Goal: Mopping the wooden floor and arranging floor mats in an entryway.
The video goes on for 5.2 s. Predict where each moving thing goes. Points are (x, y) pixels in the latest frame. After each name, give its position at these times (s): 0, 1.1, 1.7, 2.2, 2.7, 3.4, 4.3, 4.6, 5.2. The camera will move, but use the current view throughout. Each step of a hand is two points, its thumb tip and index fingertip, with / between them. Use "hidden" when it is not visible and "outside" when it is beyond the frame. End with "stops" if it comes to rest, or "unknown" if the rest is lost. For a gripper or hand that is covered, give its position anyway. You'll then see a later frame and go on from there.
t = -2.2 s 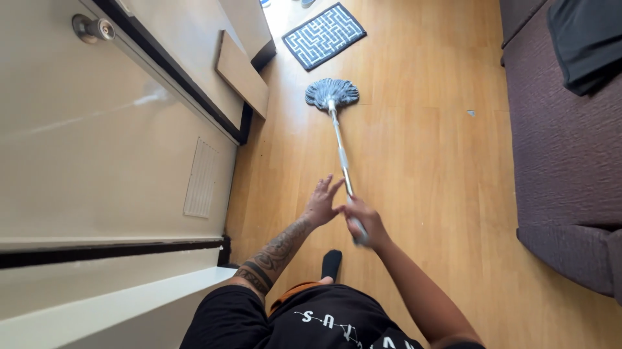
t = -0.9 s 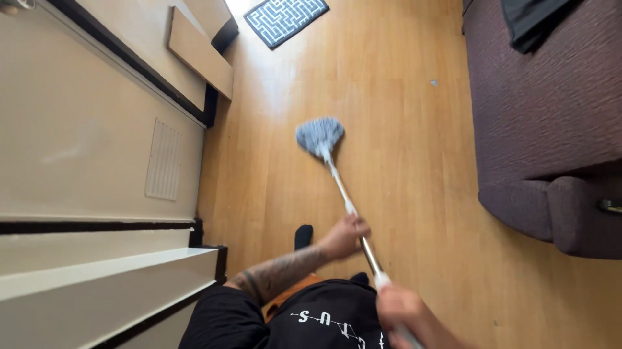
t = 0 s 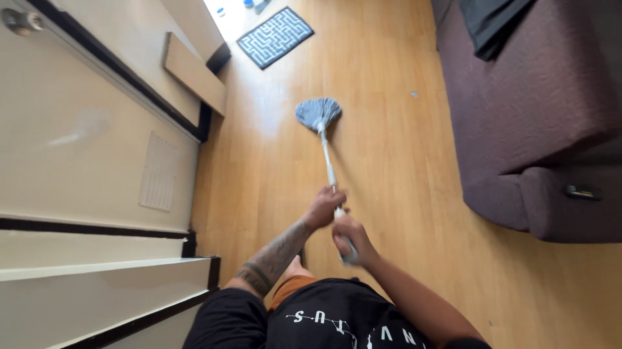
grey string mop with metal handle: (330, 174) (348, 164) (333, 131) (351, 177) (359, 137) (405, 195) (411, 164) (437, 201) (405, 137)
left hand: (345, 210)/(344, 203) (368, 218)/(360, 211) (343, 169)/(340, 166) (373, 241)/(363, 233) (371, 183)/(370, 170) (420, 229)/(411, 217) (420, 214)/(420, 179) (465, 247)/(451, 243) (408, 178)/(404, 169)
right hand: (337, 239)/(340, 237) (369, 255)/(371, 247) (327, 189)/(331, 185) (363, 276)/(377, 273) (356, 205)/(361, 204) (480, 306)/(484, 302) (442, 223)/(440, 236) (521, 314)/(525, 308) (422, 204)/(428, 198)

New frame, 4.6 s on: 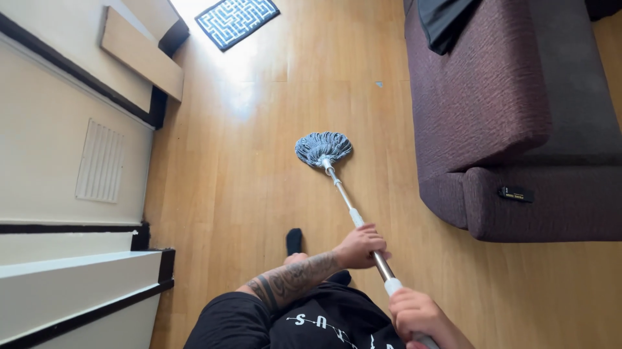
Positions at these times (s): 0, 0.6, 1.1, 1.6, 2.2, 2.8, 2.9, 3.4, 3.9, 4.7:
grey string mop with metal handle: (355, 215) (342, 144) (346, 145) (340, 84) (342, 122) (340, 102) (346, 104) (329, 154) (336, 100) (397, 158)
left hand: (390, 261)/(377, 257) (353, 185)/(349, 175) (367, 190)/(363, 188) (353, 116)/(349, 112) (355, 173)/(366, 158) (368, 121)/(352, 113) (371, 130)/(355, 112) (345, 194)/(342, 190) (330, 168)/(337, 134) (425, 264)/(436, 257)
right hand: (399, 347)/(411, 337) (342, 218)/(349, 212) (366, 226)/(379, 227) (329, 132)/(347, 123) (354, 181)/(370, 174) (330, 209)/(338, 211) (340, 203)/(347, 201) (336, 238)/(349, 237) (325, 155)/(330, 156) (378, 193)/(384, 193)

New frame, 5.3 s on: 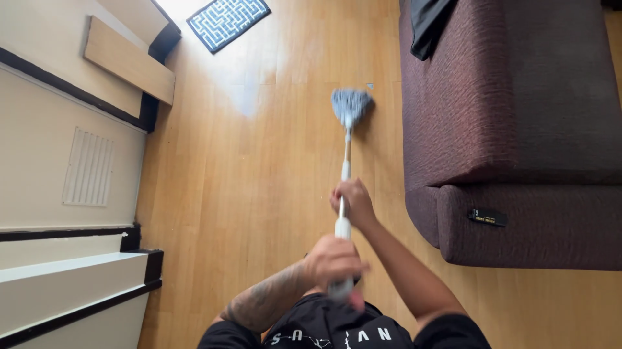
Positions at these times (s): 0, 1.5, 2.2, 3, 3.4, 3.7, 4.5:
grey string mop with metal handle: (346, 171) (383, 168) (446, 197) (481, 200) (464, 189) (419, 160) (403, 334)
left hand: (359, 307)/(365, 268) (375, 272)/(388, 263) (489, 332)/(490, 325) (529, 335)/(537, 319) (494, 339)/(498, 302) (431, 276)/(431, 242) outside
right hand: (333, 197)/(340, 198) (376, 179)/(374, 190) (427, 220)/(435, 228) (452, 212)/(452, 223) (432, 201)/(438, 208) (396, 181)/(398, 175) (374, 333)/(385, 335)

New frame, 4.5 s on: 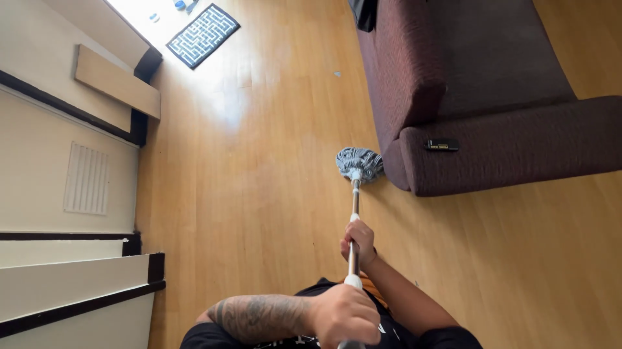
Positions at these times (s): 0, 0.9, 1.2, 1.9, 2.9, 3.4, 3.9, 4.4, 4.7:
grey string mop with metal handle: (355, 215) (386, 212) (374, 175) (385, 233) (303, 267) (279, 195) (274, 244) (280, 171) (290, 197)
left hand: (364, 348)/(366, 337) (440, 346)/(439, 322) (433, 299)/(422, 260) outside outside (299, 299)/(293, 275) outside (306, 244)/(302, 237) (325, 301)/(325, 277)
right hand: (339, 236)/(349, 237) (369, 235)/(380, 238) (366, 196)/(368, 192) (379, 254)/(389, 254) (300, 283)/(311, 284) (281, 214)/(284, 210) (277, 266)/(283, 265) (285, 195)/(286, 185) (298, 229)/(300, 219)

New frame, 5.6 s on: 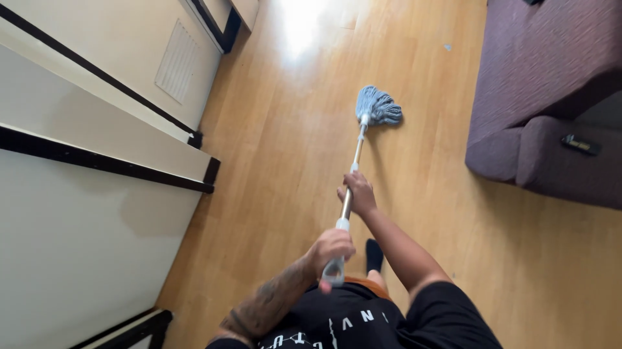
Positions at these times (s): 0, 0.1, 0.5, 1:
grey string mop with metal handle: (355, 167) (342, 183) (308, 186) (307, 165)
left hand: (328, 295)/(350, 254) (304, 334)/(337, 285) (270, 326)/(288, 294) (281, 271)/(287, 256)
right hand: (338, 189)/(346, 181) (326, 204)/(334, 199) (298, 205)/(303, 204) (293, 190)/(302, 187)

